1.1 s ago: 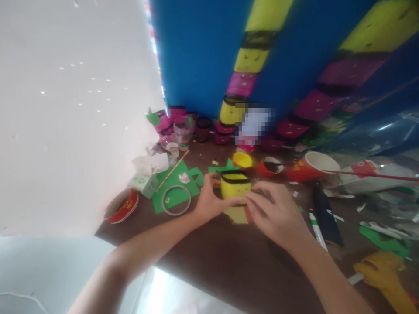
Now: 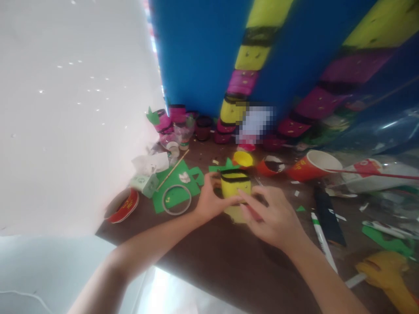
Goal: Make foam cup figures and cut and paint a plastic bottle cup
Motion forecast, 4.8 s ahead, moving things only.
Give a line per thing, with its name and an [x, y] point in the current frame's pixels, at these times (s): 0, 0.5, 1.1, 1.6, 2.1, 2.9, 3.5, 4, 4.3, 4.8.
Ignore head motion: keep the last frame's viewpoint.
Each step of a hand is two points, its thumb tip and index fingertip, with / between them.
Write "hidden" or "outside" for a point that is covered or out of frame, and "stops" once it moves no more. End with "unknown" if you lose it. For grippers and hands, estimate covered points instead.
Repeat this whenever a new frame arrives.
right hand: [245, 204]/[239, 192] [252, 210]/[246, 193] [249, 217]/[242, 195] [252, 218]/[244, 197] [250, 216]/[244, 199] [252, 216]/[243, 198] [268, 213]/[264, 208] [251, 194]/[248, 194] stops

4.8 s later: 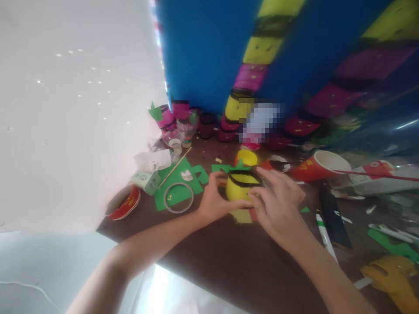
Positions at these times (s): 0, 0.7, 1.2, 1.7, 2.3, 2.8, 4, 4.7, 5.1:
yellow cup figure with black rim and green leaves: [243, 188] [244, 189] [243, 189] [244, 189] [245, 190] [246, 191] [244, 190] [219, 161] [215, 152]
left hand: [251, 206]/[226, 174] [251, 205]/[226, 175] [251, 205]/[226, 175] [252, 207]/[227, 176] [252, 206]/[227, 176] [251, 206]/[227, 175] [249, 202]/[225, 176] [226, 173]/[206, 157] [221, 166]/[206, 143]
right hand: [255, 192]/[251, 195] [257, 194]/[252, 198] [254, 192]/[252, 195] [255, 195]/[255, 194] [254, 210]/[249, 198] [251, 214]/[245, 195] [264, 198]/[271, 202] [297, 213]/[292, 210] [268, 225]/[264, 220]

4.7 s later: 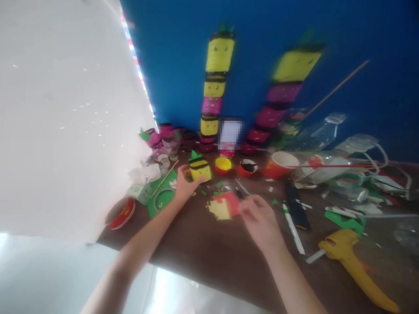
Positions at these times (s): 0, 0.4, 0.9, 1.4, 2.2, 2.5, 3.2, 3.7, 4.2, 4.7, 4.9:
pale yellow paper piece: [219, 208] [219, 208] [219, 208] [219, 208] [219, 208] [219, 208] [219, 208] [219, 208] [224, 209] [227, 205] [228, 203]
gray and black pen: hidden hidden hidden hidden hidden hidden [243, 208] [243, 208] [243, 208] [265, 204] [263, 205]
yellow hot glue gun: [350, 259] [350, 259] [350, 259] [350, 259] [350, 259] [350, 259] [349, 263] [364, 257] [370, 259] stops
left hand: [204, 178]/[189, 167] [202, 173]/[188, 155] [199, 178]/[190, 159] [242, 231]/[238, 207] [224, 217]/[230, 214] [203, 191]/[201, 191] [177, 170]/[180, 164] [212, 204]/[225, 204] [217, 227]/[224, 222] [222, 225]/[228, 214] [222, 227]/[227, 213]
right hand: [249, 199]/[249, 198] [232, 212]/[232, 210] [239, 207]/[235, 205] [237, 208]/[235, 207] [234, 209]/[230, 213] [236, 210]/[232, 213] [357, 274]/[351, 256] [379, 265]/[369, 251] [255, 219]/[250, 219] [260, 200]/[262, 195] [256, 186]/[246, 194]

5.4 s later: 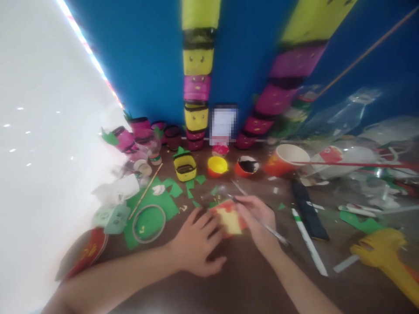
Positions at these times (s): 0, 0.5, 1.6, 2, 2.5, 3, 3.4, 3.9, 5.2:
pale yellow paper piece: [230, 221] [228, 224] [227, 229] [227, 230] [228, 230] [228, 230] [228, 230] [220, 222] [206, 203]
gray and black pen: [263, 224] [279, 232] [265, 223] [268, 224] [268, 223] [268, 222] [268, 222] [314, 236] [287, 213]
black-handled scissors: [241, 190] [241, 190] [241, 190] [241, 190] [241, 190] [241, 190] [241, 190] [241, 190] [249, 225]
left hand: [224, 260]/[226, 229] [224, 266]/[225, 237] [225, 268]/[229, 232] [225, 267]/[229, 232] [225, 266]/[229, 232] [226, 267]/[229, 233] [226, 267]/[228, 233] [217, 245]/[224, 237] [201, 212]/[208, 211]
right hand: [238, 203]/[237, 201] [234, 203]/[241, 218] [227, 207]/[238, 223] [229, 208]/[239, 223] [229, 208]/[240, 223] [228, 207]/[238, 223] [228, 207]/[239, 223] [281, 206]/[276, 199] [253, 230]/[239, 236]

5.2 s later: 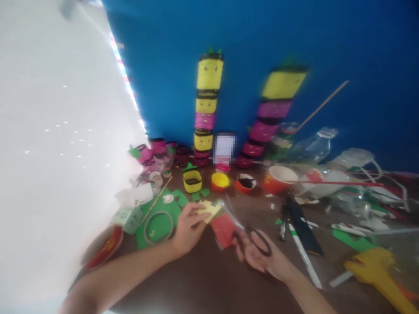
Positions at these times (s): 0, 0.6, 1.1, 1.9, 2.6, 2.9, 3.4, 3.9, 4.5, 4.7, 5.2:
black-handled scissors: [247, 234] [235, 237] [234, 236] [233, 237] [230, 236] [230, 236] [231, 237] [229, 238] stops
left hand: [205, 217]/[212, 216] [211, 226]/[220, 223] [210, 226]/[220, 222] [211, 227]/[220, 224] [213, 232]/[222, 226] [211, 231]/[222, 227] [217, 235]/[217, 222] [213, 226]/[211, 222] [207, 217]/[209, 216] [206, 217]/[207, 213] [203, 213]/[206, 210]
right hand: [248, 231]/[238, 241] [237, 238]/[227, 244] [236, 237]/[226, 244] [234, 237]/[226, 245] [229, 237]/[227, 248] [230, 237]/[226, 249] [229, 240]/[227, 250] [227, 242]/[227, 253] stops

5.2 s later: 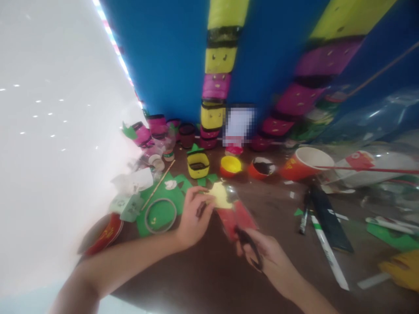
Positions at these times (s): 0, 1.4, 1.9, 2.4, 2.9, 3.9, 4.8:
pale yellow paper piece: [220, 195] [221, 197] [221, 196] [220, 197] [220, 197] [222, 200] [222, 212]
black-handled scissors: [241, 235] [236, 243] [237, 241] [235, 243] [235, 243] [236, 245] [238, 252]
left hand: [211, 204]/[214, 200] [207, 198]/[209, 194] [213, 201]/[211, 200] [212, 198]/[209, 210] [211, 198]/[209, 209] [214, 199]/[212, 200] [222, 207]/[227, 212]
right hand: [239, 241]/[236, 247] [235, 252]/[240, 260] [237, 248]/[236, 254] [233, 252]/[239, 260] [233, 251]/[238, 260] [233, 253]/[240, 262] [237, 263]/[239, 270]

